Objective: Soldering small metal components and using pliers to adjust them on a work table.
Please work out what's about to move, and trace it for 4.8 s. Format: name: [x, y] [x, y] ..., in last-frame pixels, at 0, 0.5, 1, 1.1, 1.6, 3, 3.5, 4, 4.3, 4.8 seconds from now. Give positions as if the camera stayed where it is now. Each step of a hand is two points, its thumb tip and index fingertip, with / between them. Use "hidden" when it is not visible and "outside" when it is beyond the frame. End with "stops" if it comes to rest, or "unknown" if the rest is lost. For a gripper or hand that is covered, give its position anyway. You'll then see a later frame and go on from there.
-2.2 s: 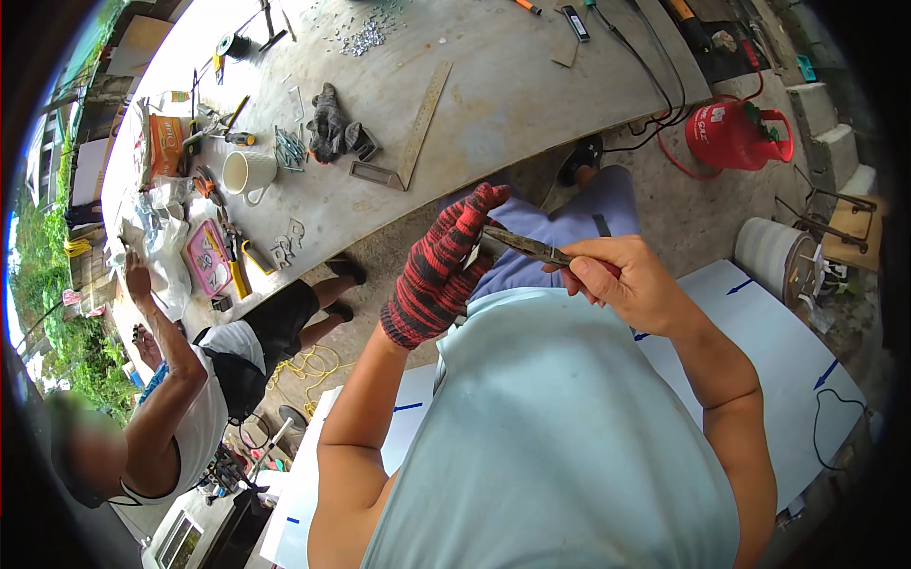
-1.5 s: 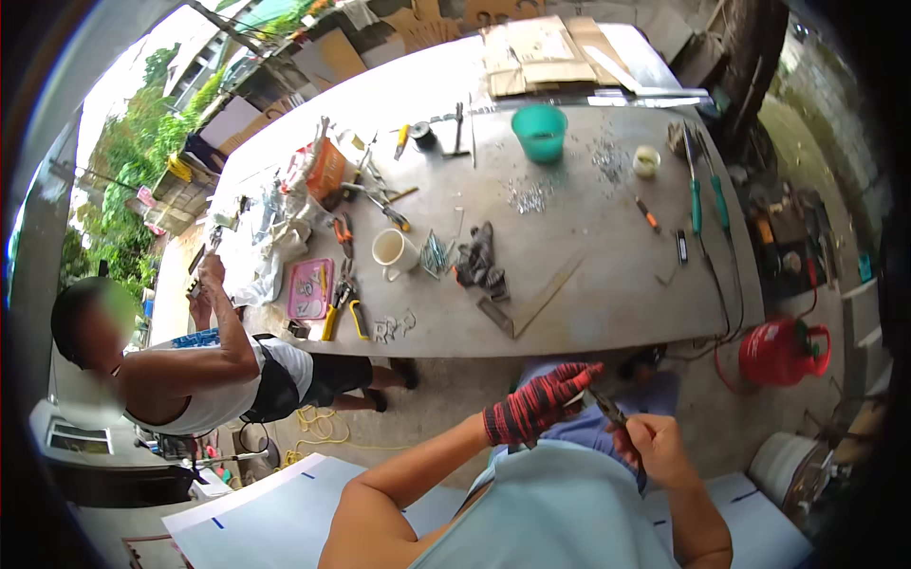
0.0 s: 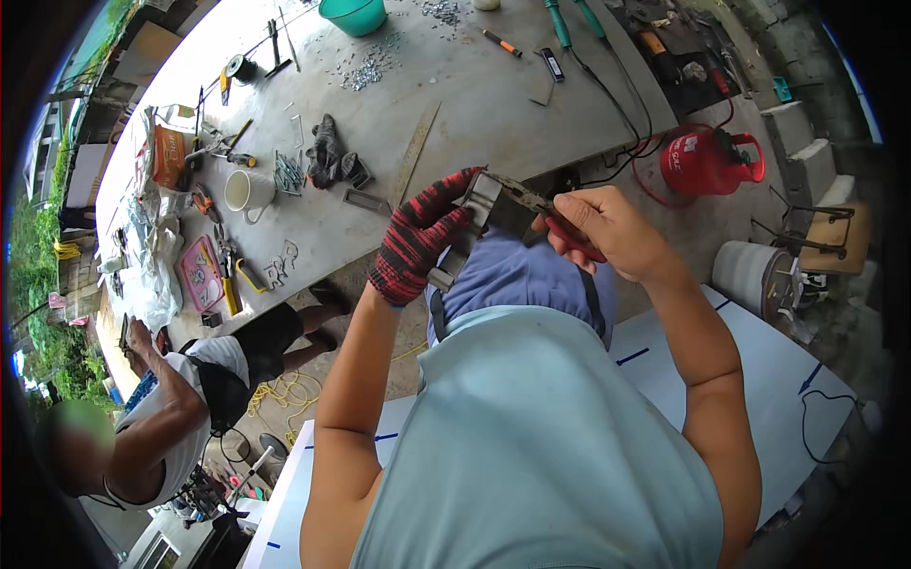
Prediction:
red-handled needle-nose pliers: [552, 215] [537, 213] [531, 222] [529, 224] [530, 228] [533, 240] [556, 177] [537, 173] [524, 169] [523, 171]
small folded sheet-metal bracket: [484, 211] [469, 217] [466, 219] [463, 220] [464, 215] [477, 249] [479, 190] [470, 164] [474, 163] [480, 162]
left hand: [465, 215]/[469, 179] [462, 224]/[459, 188] [475, 220]/[469, 171] [472, 220]/[469, 170] [474, 220]/[474, 178] [476, 234]/[472, 184] [469, 177]/[466, 158] [456, 160]/[442, 148] [465, 174]/[457, 169] [475, 169]/[469, 171]
right hand: [556, 196]/[543, 233] [549, 216]/[542, 234] [545, 230]/[543, 224] [546, 235]/[542, 223] [548, 240]/[544, 237] [551, 247]/[544, 247] [551, 197]/[556, 175] [536, 186]/[541, 160] [526, 184]/[523, 157] [528, 186]/[519, 161]

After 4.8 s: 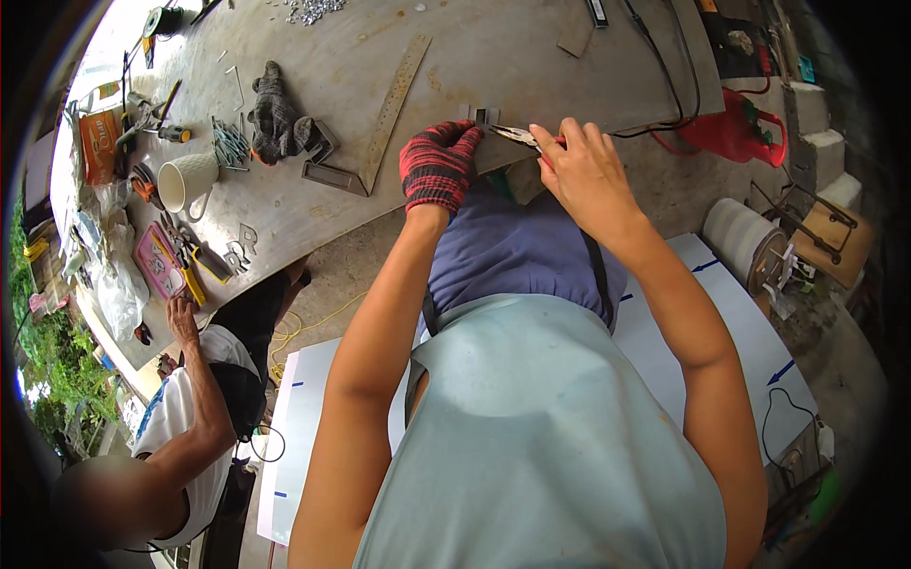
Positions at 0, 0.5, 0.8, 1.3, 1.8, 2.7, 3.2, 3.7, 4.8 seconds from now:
red-handled needle-nose pliers: [539, 142] [536, 145] [538, 149] [538, 143] [543, 129] [555, 98] [539, 98] [518, 108] [509, 108]
small folded sheet-metal bracket: [483, 119] [482, 127] [483, 132] [480, 127] [494, 113] [507, 104] [491, 114] stops
left hand: [476, 131]/[467, 128] [478, 142]/[469, 139] [475, 146]/[468, 142] [477, 136]/[472, 135] [489, 118]/[482, 117] [502, 112]/[492, 112] [482, 123]/[481, 120] [486, 132]/[482, 123] [489, 137]/[487, 131]
right hand: [544, 163]/[537, 129] [552, 167]/[541, 131] [554, 173]/[540, 135] [555, 164]/[543, 129] [564, 144]/[548, 113] [571, 107]/[550, 69] [556, 115]/[540, 81] [546, 114]/[535, 96] [542, 118]/[534, 107]

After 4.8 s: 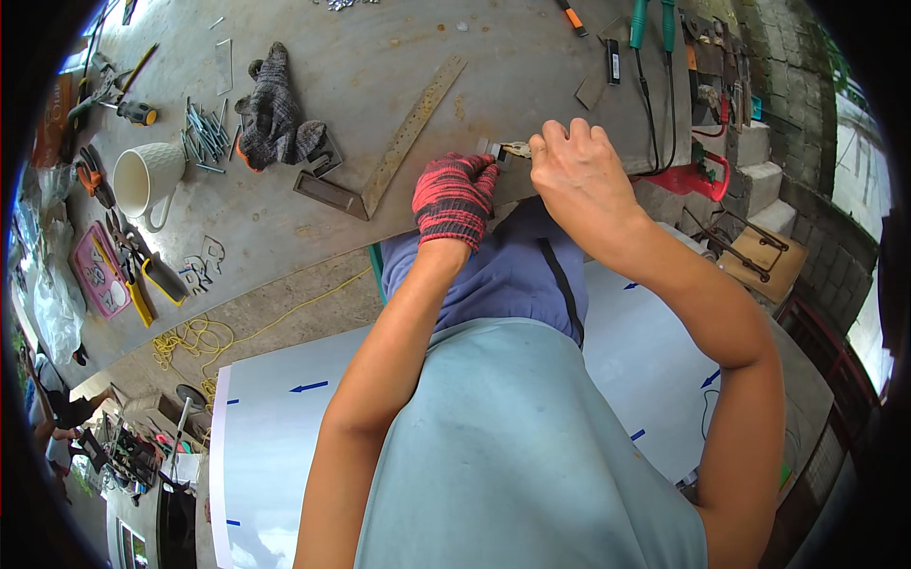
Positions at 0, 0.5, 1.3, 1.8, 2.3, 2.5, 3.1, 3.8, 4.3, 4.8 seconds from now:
red-handled needle-nose pliers: [530, 151] [543, 158] [554, 169] [555, 154] [592, 144] [586, 151] [595, 135] [583, 142] [622, 148] [594, 132]
left hand: [492, 170]/[486, 162] [489, 164]/[482, 159] [485, 163]/[475, 160] [489, 166]/[478, 164] [479, 176]/[469, 173] [481, 178]/[470, 175] [483, 168]/[472, 165] [482, 166]/[469, 161] [472, 163]/[458, 157] [483, 161]/[468, 159]
right hand: [560, 166]/[555, 155] [553, 165]/[555, 157] [550, 167]/[552, 164] [562, 163]/[556, 152] [574, 182]/[572, 147] [567, 192]/[568, 157] [541, 148]/[548, 113] [506, 151]/[530, 117] [499, 151]/[523, 111] [509, 149]/[530, 112]

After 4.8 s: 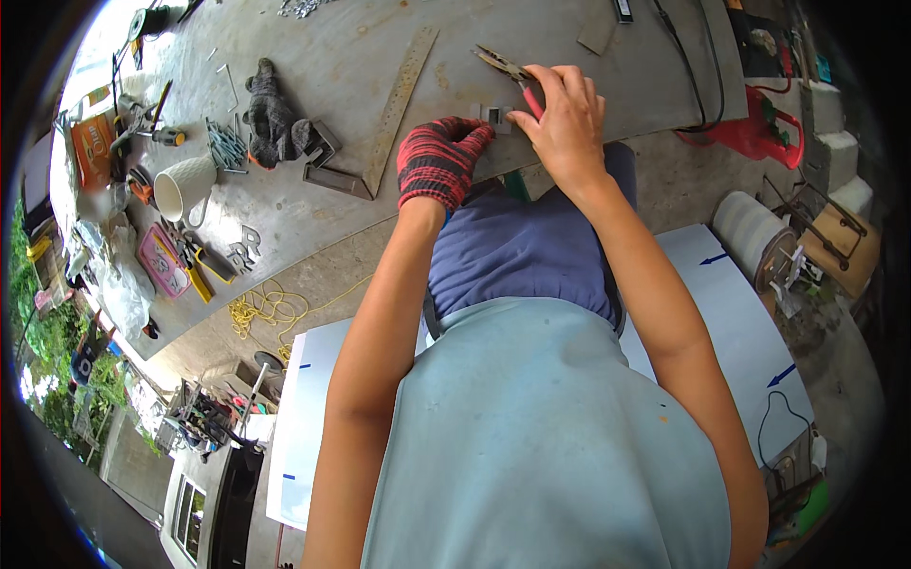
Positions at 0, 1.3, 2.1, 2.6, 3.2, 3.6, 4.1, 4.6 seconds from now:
red-handled needle-nose pliers: [522, 77] [551, 94] [515, 43] [563, 54] stops
right hand: [516, 113]/[529, 69] [526, 78]/[532, 36] [496, 24]/[491, 8] outside outside [489, 49]/[487, 38] [507, 113]/[508, 104] [497, 124]/[495, 115]

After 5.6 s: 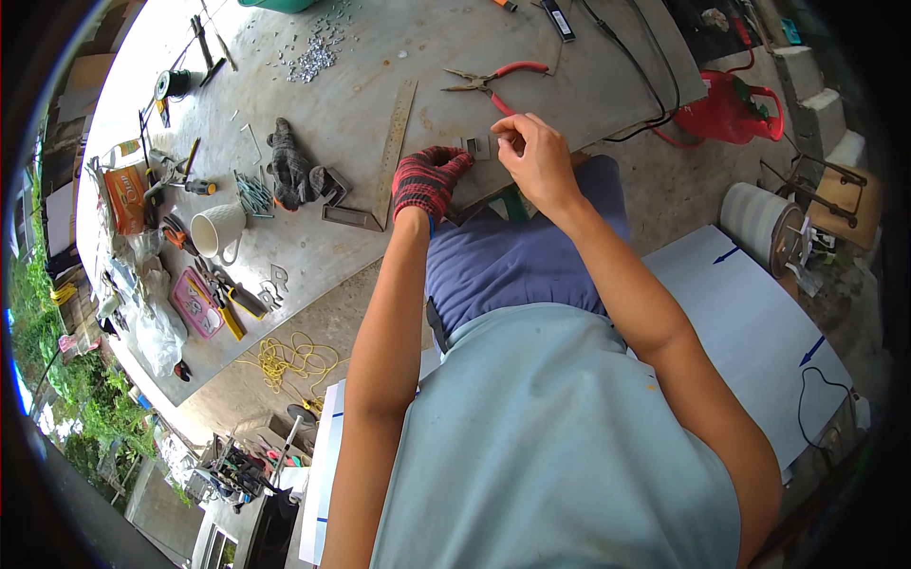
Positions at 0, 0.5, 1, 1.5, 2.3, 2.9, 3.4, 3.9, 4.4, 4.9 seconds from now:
red-handled needle-nose pliers: [492, 84] [492, 84] [492, 84] [492, 84] [492, 84] [484, 90] [387, 193] [413, 185] [417, 176] [430, 178]
left hand: [467, 158]/[458, 158] [461, 159]/[452, 155] [471, 179]/[470, 169] [470, 172]/[453, 148] [466, 181]/[463, 161] [450, 186]/[430, 161] [433, 166]/[438, 134] [424, 185]/[409, 172] [440, 175]/[421, 168] [448, 176]/[432, 171]
right hand: [499, 143]/[496, 132] [503, 174]/[487, 146] [517, 151]/[482, 141] [525, 143]/[489, 136] [536, 98]/[528, 87] [518, 105]/[499, 64] [450, 212]/[447, 166] [482, 172]/[489, 154] [485, 163]/[489, 158] [481, 163]/[490, 163]

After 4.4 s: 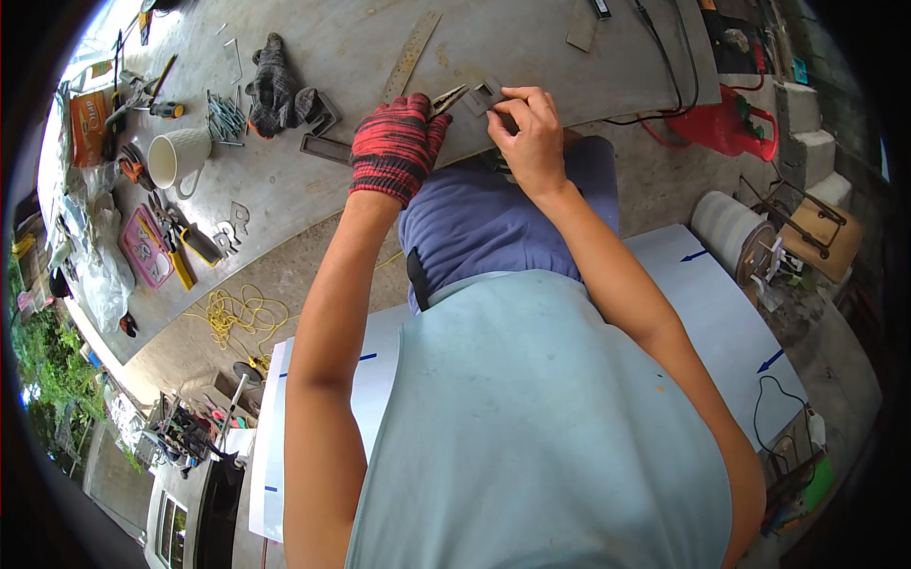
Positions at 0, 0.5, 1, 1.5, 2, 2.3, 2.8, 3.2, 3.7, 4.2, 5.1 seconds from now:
red-handled needle-nose pliers: [434, 108] [452, 111] [460, 111] [462, 111] [464, 110] [465, 112] [464, 110] [462, 109] stops
left hand: [443, 120]/[421, 110] [450, 123]/[431, 115] [453, 120]/[440, 113] [452, 120]/[438, 116] [448, 126]/[439, 121] [447, 128]/[439, 126] [446, 125]/[439, 125] [446, 123]/[438, 122] [451, 123]/[437, 120] [456, 114]/[434, 107] [451, 118]/[432, 112]

